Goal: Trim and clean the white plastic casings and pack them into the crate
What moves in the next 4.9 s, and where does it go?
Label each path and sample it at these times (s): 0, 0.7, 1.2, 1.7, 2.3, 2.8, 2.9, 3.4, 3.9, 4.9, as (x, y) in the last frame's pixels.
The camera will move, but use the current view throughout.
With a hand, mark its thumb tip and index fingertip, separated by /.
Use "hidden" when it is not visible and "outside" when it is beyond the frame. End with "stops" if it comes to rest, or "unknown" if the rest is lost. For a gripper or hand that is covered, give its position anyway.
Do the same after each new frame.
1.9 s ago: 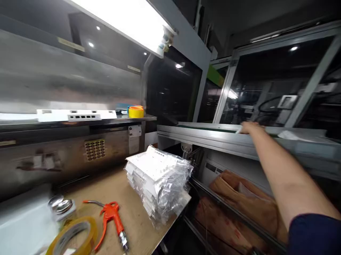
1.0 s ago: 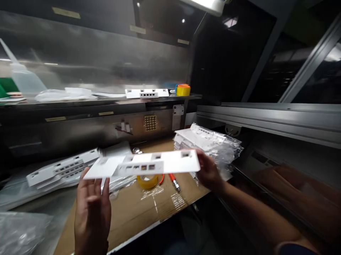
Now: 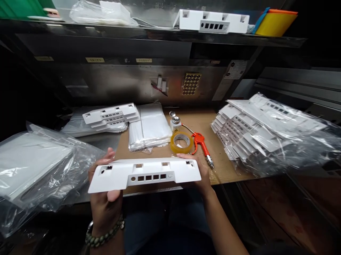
white plastic casing: (145, 174) (162, 175) (163, 164) (160, 164) (160, 167) (156, 169) (156, 168) (151, 169) (157, 166) (130, 162)
left hand: (120, 182)/(111, 162) (85, 210)/(110, 161) (109, 158)/(130, 143) (102, 159)/(124, 145) (112, 157)/(129, 146) (103, 161)/(119, 146) (103, 162)/(119, 146) (125, 168)/(128, 163) (137, 180)/(131, 172) (108, 173)/(112, 158)
right hand: (185, 167)/(181, 156) (192, 168)/(191, 158) (205, 162)/(202, 152) (204, 172)/(196, 163) (206, 174)/(196, 166) (203, 175)/(194, 166) (203, 175)/(195, 166) (200, 168)/(195, 157) (196, 161)/(194, 154) (177, 145)/(181, 146)

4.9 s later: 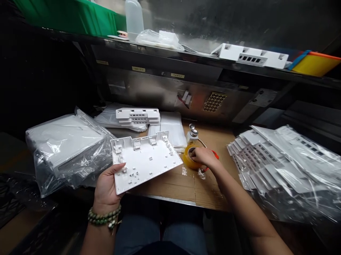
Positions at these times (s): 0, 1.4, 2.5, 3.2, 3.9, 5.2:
white plastic casing: (145, 161) (153, 153) (162, 154) (140, 159) (145, 162) (164, 179)
small white wipe: (193, 153) (141, 181) (161, 177) (195, 162) (190, 168) (200, 145)
left hand: (126, 167)/(130, 154) (139, 146)/(129, 135) (143, 149)/(136, 137) (111, 160)/(118, 148) (117, 162)/(123, 146) (131, 176)/(127, 155)
right hand: (189, 157)/(193, 159) (144, 191)/(139, 181) (165, 177)/(161, 176) (200, 164)/(198, 160) (195, 169)/(191, 166) (200, 145)/(199, 144)

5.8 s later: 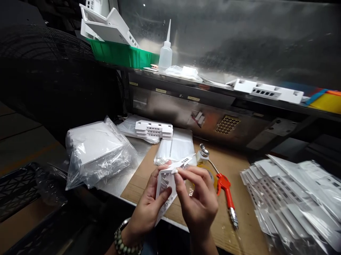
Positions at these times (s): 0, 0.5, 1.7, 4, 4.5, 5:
white plastic casing: (168, 186) (172, 183) (42, 245) hidden hidden (208, 201)
red air blow gun: (223, 183) (223, 183) (239, 193) outside (230, 182) (238, 183)
small white wipe: (175, 171) (181, 168) hidden hidden (204, 180) hidden
left hand: (170, 185)/(165, 165) (173, 184)/(169, 165) (80, 222)/(100, 211) unknown
right hand: (180, 176)/(180, 170) (184, 174)/(183, 170) (234, 206)/(231, 193) outside (227, 179)/(231, 175) (244, 213)/(230, 206)

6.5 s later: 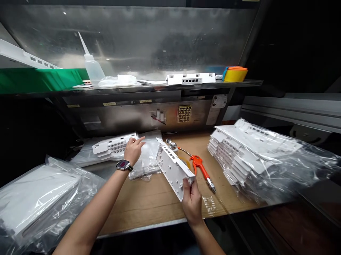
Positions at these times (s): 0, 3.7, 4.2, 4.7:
white plastic casing: (175, 169) (244, 135) stops

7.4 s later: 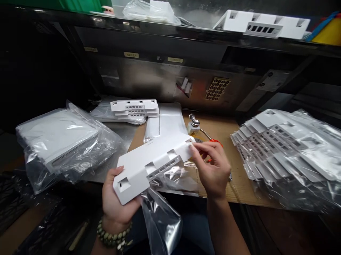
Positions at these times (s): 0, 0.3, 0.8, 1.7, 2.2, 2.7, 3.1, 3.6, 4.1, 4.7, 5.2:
white plastic casing: (153, 164) (159, 159) (159, 158) (156, 155) (162, 167) (167, 169) (163, 165) (175, 162) (185, 169) (166, 153) (168, 153)
small white wipe: (190, 144) (190, 144) (167, 160) (154, 190) (209, 154) (220, 154) (221, 153) (217, 154) (235, 162) (170, 182) (150, 196)
clear plastic bag: (163, 209) (167, 212) (173, 222) (158, 223) (161, 211) (136, 199) (145, 157) (152, 153) (179, 204) (171, 200) (129, 162)
left hand: (128, 166)/(134, 156) (130, 159)/(139, 152) (130, 163)/(137, 151) (126, 160)/(138, 150) (109, 171)/(131, 158) (133, 167)/(134, 161) (145, 170)/(145, 168) (149, 168)/(146, 163) (145, 157)/(166, 159) (158, 157)/(159, 146) (156, 161)/(159, 150)
right hand: (193, 149)/(193, 145) (191, 153)/(192, 143) (169, 163)/(167, 161) (162, 189)/(161, 187) (211, 153)/(206, 152) (223, 156)/(220, 154) (226, 154)/(219, 151) (219, 153)/(211, 153) (239, 161)/(228, 157) (172, 191)/(167, 180) (156, 196)/(149, 193)

